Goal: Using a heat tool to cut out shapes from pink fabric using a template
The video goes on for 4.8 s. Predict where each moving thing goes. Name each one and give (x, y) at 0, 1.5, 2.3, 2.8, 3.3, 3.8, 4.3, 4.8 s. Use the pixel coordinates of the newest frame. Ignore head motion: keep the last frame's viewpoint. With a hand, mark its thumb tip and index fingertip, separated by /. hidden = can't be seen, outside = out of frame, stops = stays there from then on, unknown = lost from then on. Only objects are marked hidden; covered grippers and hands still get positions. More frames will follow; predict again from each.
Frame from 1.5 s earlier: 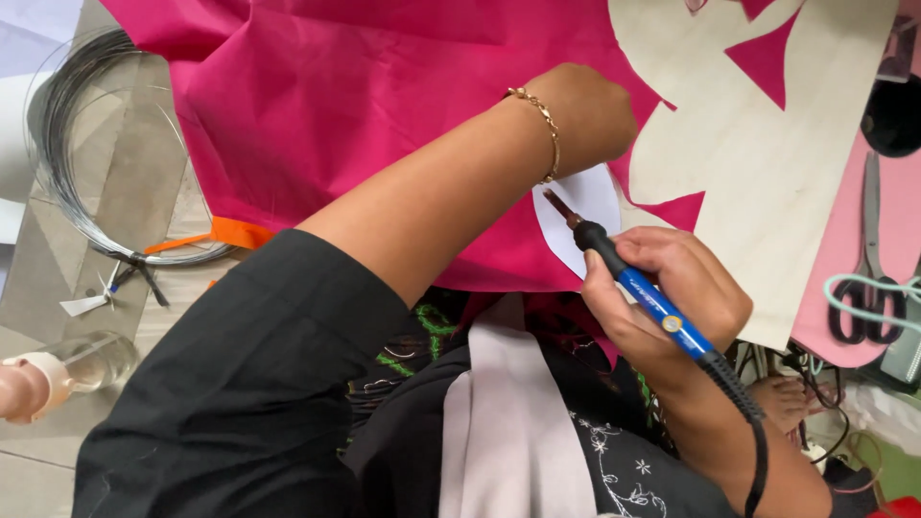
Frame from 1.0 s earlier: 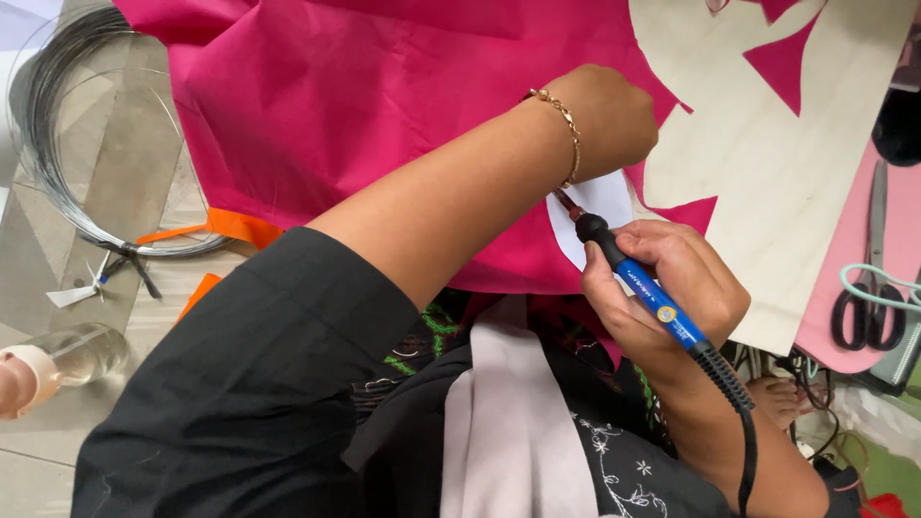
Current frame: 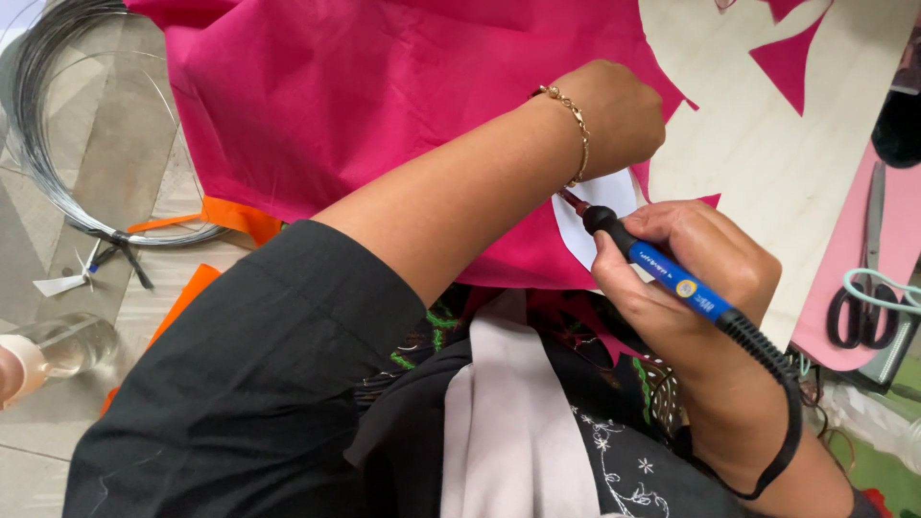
blue soldering iron: (653, 263) (675, 262) (680, 275) (688, 281) (696, 286) (699, 290) (702, 295) (708, 300)
left hand: (591, 138)/(599, 144) (581, 156)/(594, 147) (576, 161)/(595, 147) (574, 172)/(593, 152) (574, 176)/(595, 152) (563, 194)/(587, 166) (556, 198)/(578, 170) (557, 193)/(573, 170)
right hand: (610, 230)/(633, 237) (626, 241)/(645, 242) (634, 254)/(651, 262) (635, 261)/(658, 266) (641, 272)/(660, 271) (645, 278)/(666, 278) (645, 284)/(669, 281) (649, 292)/(678, 286)

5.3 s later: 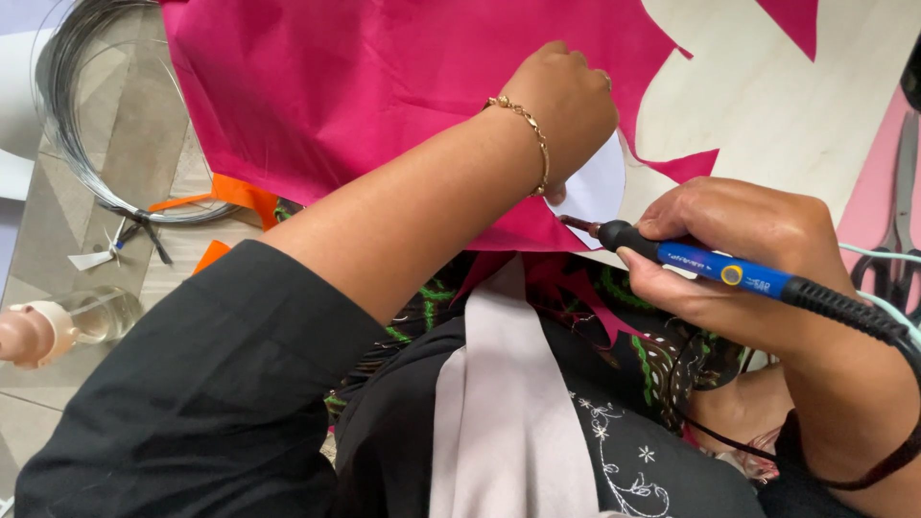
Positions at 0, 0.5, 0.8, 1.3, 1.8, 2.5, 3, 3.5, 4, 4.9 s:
blue soldering iron: (688, 259) (698, 266) (701, 268) (707, 275) (712, 281) (719, 285) (714, 285) (708, 278) (716, 283) (727, 287)
white paper petal template: (594, 168) (595, 169) (596, 170) (601, 178) (601, 182) (601, 185) (602, 185) (604, 185) (603, 185) (606, 193)
left hand: (560, 202)/(584, 132) (557, 200)/(582, 133) (553, 184)/(582, 136) (563, 173)/(578, 149) (562, 168)/(576, 143) (561, 175)/(577, 141) (566, 178)/(583, 138) (570, 177)/(583, 139) (568, 181)/(588, 132) (570, 190)/(578, 145)
right hand: (628, 251)/(654, 249) (640, 260)/(664, 252) (640, 260)/(665, 255) (646, 268)/(669, 260) (650, 276)/(675, 266) (652, 276)/(683, 266) (646, 271)/(679, 264) (637, 270)/(671, 259) (645, 271)/(681, 268) (657, 278)/(691, 272)

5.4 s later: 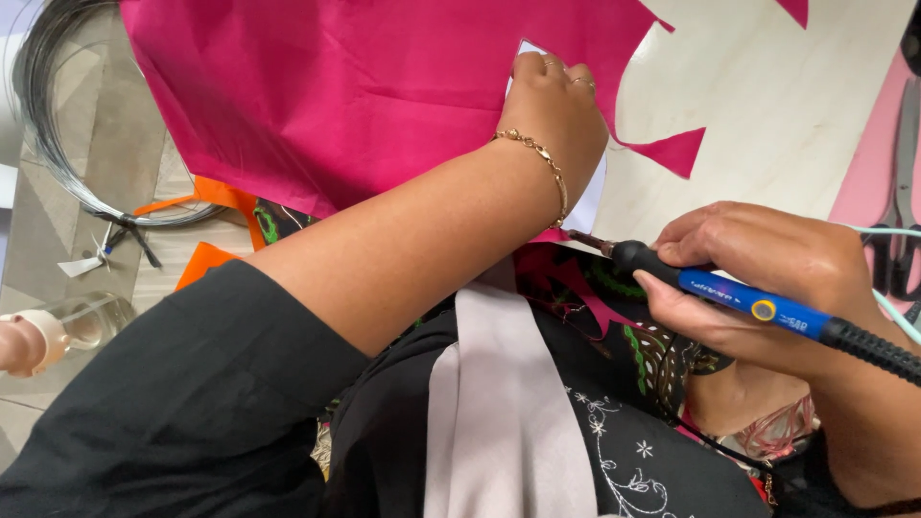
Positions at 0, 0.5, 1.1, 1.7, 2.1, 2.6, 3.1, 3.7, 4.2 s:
blue soldering iron: (711, 286) (720, 292) (740, 300) (797, 235) (797, 203) (772, 188) (765, 186) (771, 181) (778, 175)
white paper petal template: (593, 184) (591, 184) (592, 184) (559, 138) stops
left hand: (561, 161)/(561, 135) (557, 163)/(561, 135) (552, 165)/(561, 132) (552, 180)/(566, 108) (552, 183)/(558, 129) (558, 188)/(559, 136) (559, 188)/(561, 131) (560, 192)/(562, 130) (562, 185)/(560, 132)
right hand: (638, 276)/(679, 269) (648, 282)/(686, 271) (658, 288)/(694, 284) (704, 245)/(737, 244) (713, 222)/(737, 214) (706, 212)/(714, 199) (703, 208)/(710, 201) (707, 204)/(718, 199) (714, 199)/(731, 197)

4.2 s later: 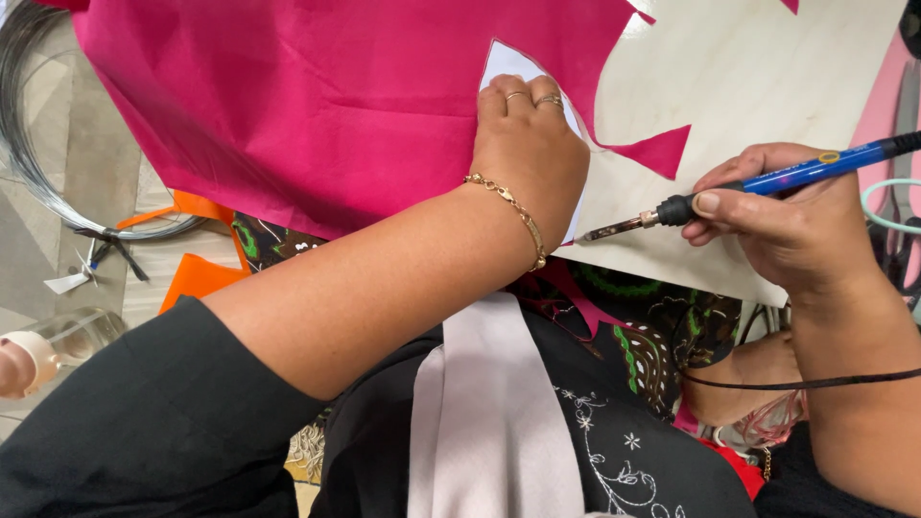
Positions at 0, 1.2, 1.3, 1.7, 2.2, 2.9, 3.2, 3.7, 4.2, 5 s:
blue soldering iron: (764, 183) (837, 236) (891, 200) outside outside outside stops
white paper petal template: (538, 137) (545, 136) (548, 136) (541, 138) (543, 137) (533, 127) (531, 137) (538, 189) hidden hidden
large pink fabric sheet: (338, 69) (338, 69) (338, 69) (338, 69) (338, 69) (321, 25) (314, 16) (307, 23) outside outside
pink fabric petal: hidden hidden hidden hidden hidden hidden hidden hidden (676, 123) (606, 32)
left hand: (546, 189)/(543, 133) (550, 223)/(522, 136) (550, 221)/(518, 99) (543, 214)/(517, 102) (548, 216)/(523, 100) (507, 184)/(494, 79) (469, 178)/(448, 76) (490, 48)/outside (521, 46)/outside (535, 25)/(534, 20)
right hand: (701, 203)/(719, 200) (794, 215)/(841, 213) (851, 154)/(897, 173) outside outside (555, 218)/(548, 182) (572, 216)/(555, 189) (573, 250)/(558, 237) (748, 166)/(786, 142) (856, 58)/(881, 48)

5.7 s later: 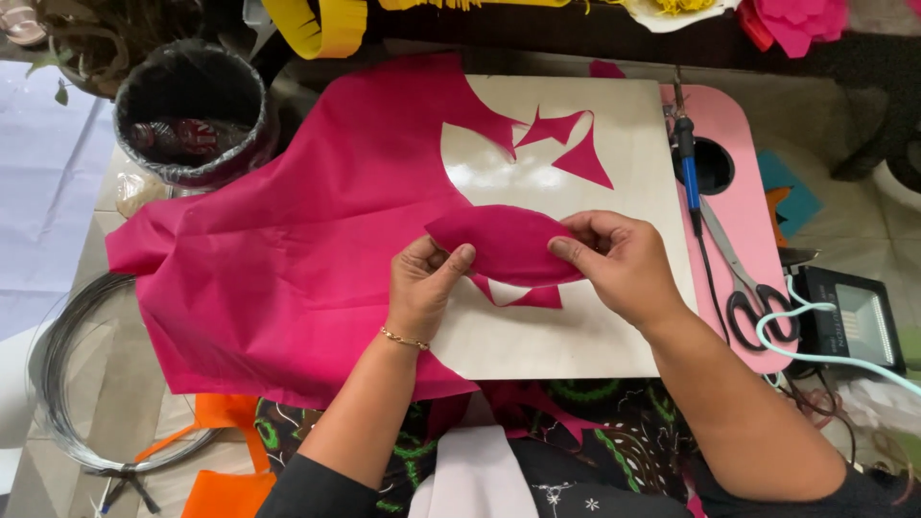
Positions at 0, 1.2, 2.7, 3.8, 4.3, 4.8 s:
white paper petal template: hidden (506, 279) (639, 209) (493, 285) stops
large pink fabric sheet: (317, 252) (317, 252) (358, 252) (349, 250) stops
pink fabric petal: (507, 243) outside hidden hidden hidden hidden
left hand: (473, 246)/(464, 245) (456, 248)/(470, 250) (491, 330)/(483, 276) (486, 313)/(478, 254) (489, 317)/(467, 257) (487, 318)/(480, 263)
right hand: (550, 245)/(556, 232) outside (637, 252)/(656, 217) (513, 298)/(511, 266) (536, 319)/(541, 289) (539, 320)/(537, 296)

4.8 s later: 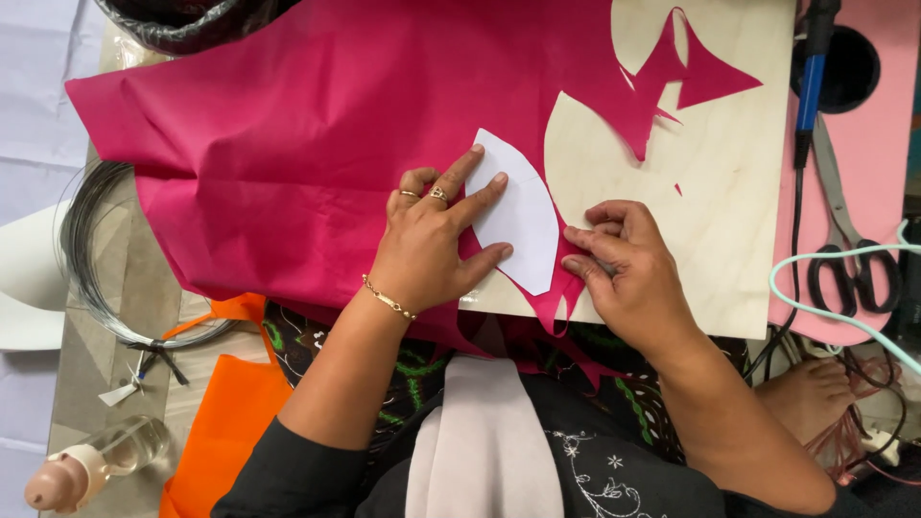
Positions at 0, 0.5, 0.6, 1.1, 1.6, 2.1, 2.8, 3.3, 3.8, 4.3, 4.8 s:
blue soldering iron: (813, 68) (813, 68) (813, 68) (813, 68) (813, 68) (813, 68) (812, 59) (895, 49) (731, 186) (622, 160) (605, 149)
left hand: (503, 249)/(503, 182) (505, 250)/(504, 180) (505, 249)/(502, 180) (497, 234)/(501, 185) (502, 242)/(504, 183) (510, 251)/(504, 162) stops
right hand: (565, 258)/(567, 229) (565, 258)/(565, 227) (564, 255)/(567, 210) (575, 253)/(538, 250) (570, 255)/(539, 258) (598, 248)/(553, 233) (826, 125)/(786, 94) (884, 82)/(892, 69) (706, 170)/(723, 174) (573, 160)/(598, 145) (558, 155)/(576, 133)

